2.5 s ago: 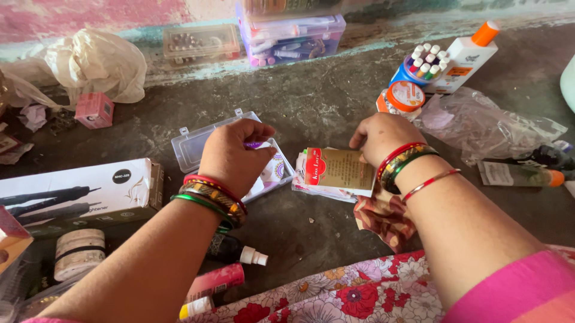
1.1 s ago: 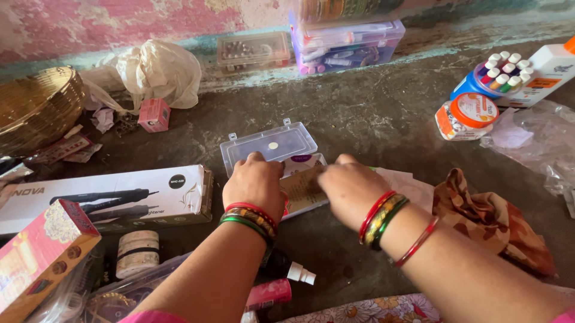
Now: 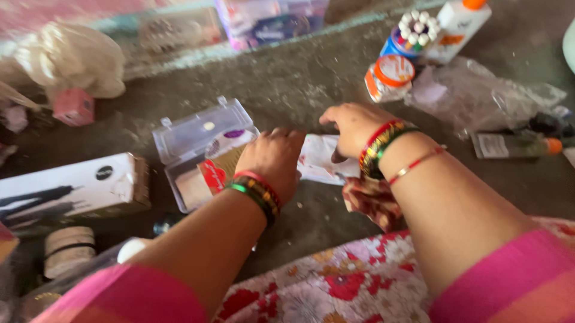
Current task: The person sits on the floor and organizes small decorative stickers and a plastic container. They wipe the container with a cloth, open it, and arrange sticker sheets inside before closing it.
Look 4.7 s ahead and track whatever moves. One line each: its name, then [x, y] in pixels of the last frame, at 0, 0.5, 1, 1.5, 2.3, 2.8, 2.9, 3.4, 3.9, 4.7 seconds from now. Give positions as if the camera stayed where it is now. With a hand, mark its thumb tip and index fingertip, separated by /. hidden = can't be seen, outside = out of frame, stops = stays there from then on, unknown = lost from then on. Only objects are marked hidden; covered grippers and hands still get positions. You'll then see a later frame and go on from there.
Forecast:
plain white sticker packet: [325, 157] [310, 136] [315, 118] [267, 109] [209, 163] [196, 183] [198, 183] [209, 173] [189, 167] [189, 167]
pale pink sheet with maroon dots: hidden hidden hidden [293, 139] [293, 139] [293, 139] [293, 139] [293, 139] [293, 139] [302, 126]
left hand: [292, 172]/[296, 145] [303, 159]/[294, 116] [314, 150]/[301, 91] [256, 105]/[232, 80] [188, 170]/[180, 162] [165, 181]/[161, 167] [187, 185]/[179, 169] [194, 176]/[187, 160] [279, 151]/[278, 100] [291, 127]/[278, 89]
right hand: [339, 158]/[325, 121] [327, 156]/[316, 122] [333, 123]/[325, 104] [295, 125]/[272, 90] [236, 181]/[212, 154] [227, 181]/[202, 179] [227, 187]/[204, 183] [236, 177]/[207, 165] [310, 149]/[300, 102] [320, 112]/[314, 106]

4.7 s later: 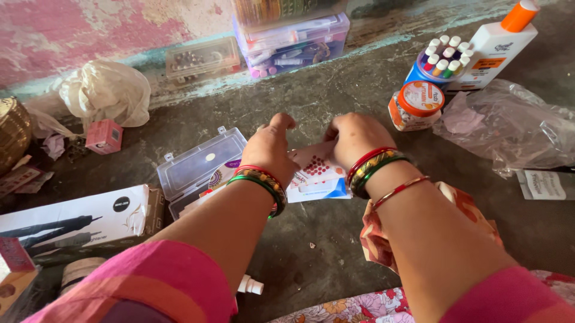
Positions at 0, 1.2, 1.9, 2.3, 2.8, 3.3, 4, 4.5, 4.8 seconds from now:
pale pink sheet with maroon dots: [314, 164] [231, 202] [217, 196] [217, 196] [217, 196] hidden hidden hidden hidden
blue and white sheet with pink dots: [319, 188] [319, 188] [319, 188] [316, 174] [270, 152] [206, 205] [207, 216] [231, 213] [231, 213]
left hand: [303, 163]/[289, 125] [214, 208]/[200, 190] [306, 196]/[299, 152] [304, 200]/[299, 156] [262, 184]/[254, 124] [201, 235]/[190, 189] [191, 231]/[187, 209] [193, 202]/[195, 193] [274, 179]/[276, 159]
right hand: [335, 147]/[329, 140] [263, 188]/[262, 192] [331, 178]/[322, 141] [330, 182]/[323, 149] [292, 146]/[284, 114] [236, 200]/[218, 171] [219, 225]/[221, 208] [237, 202]/[233, 187] [313, 178]/[306, 142]

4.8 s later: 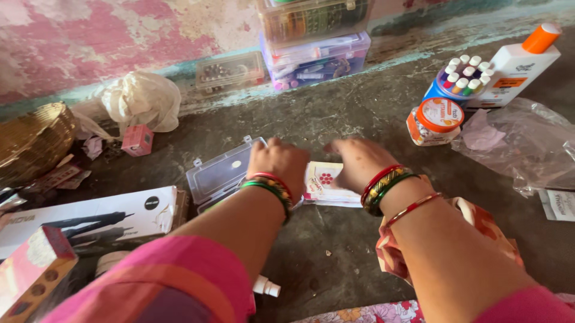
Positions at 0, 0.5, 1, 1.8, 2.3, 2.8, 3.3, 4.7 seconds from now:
cream sheet with two red dot clusters: [323, 179] [322, 171] [281, 169] [242, 195] [265, 190] [232, 182] [232, 182] hidden
yellow-white sheet with red dot cluster: hidden hidden hidden [336, 177] [336, 177] [324, 169] [321, 171] [283, 160]
left hand: [295, 184]/[297, 166] [316, 193]/[320, 150] [266, 195]/[274, 131] [245, 219]/[235, 209] [252, 195]/[243, 194] [318, 195]/[313, 142] [310, 199]/[311, 137] [215, 196]/[219, 187]
right hand: [332, 184]/[326, 151] [338, 184]/[327, 152] [292, 190]/[291, 145] [258, 209]/[257, 195] [266, 200]/[264, 181] [334, 197]/[326, 152] [335, 193]/[331, 152] [290, 151]/[285, 140]

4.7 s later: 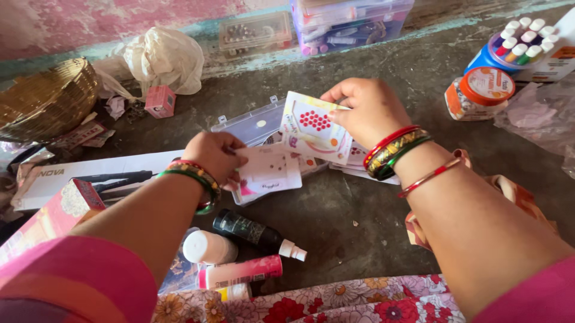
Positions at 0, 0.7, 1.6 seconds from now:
yellow-white sheet with red dot cluster: [316, 127] [317, 130] [275, 151]
left hand: [245, 160]/[249, 152] [237, 171]/[232, 152] [267, 173]/[274, 130]
right hand: [329, 115]/[324, 103] [332, 117]/[325, 106] [310, 133]/[293, 103]

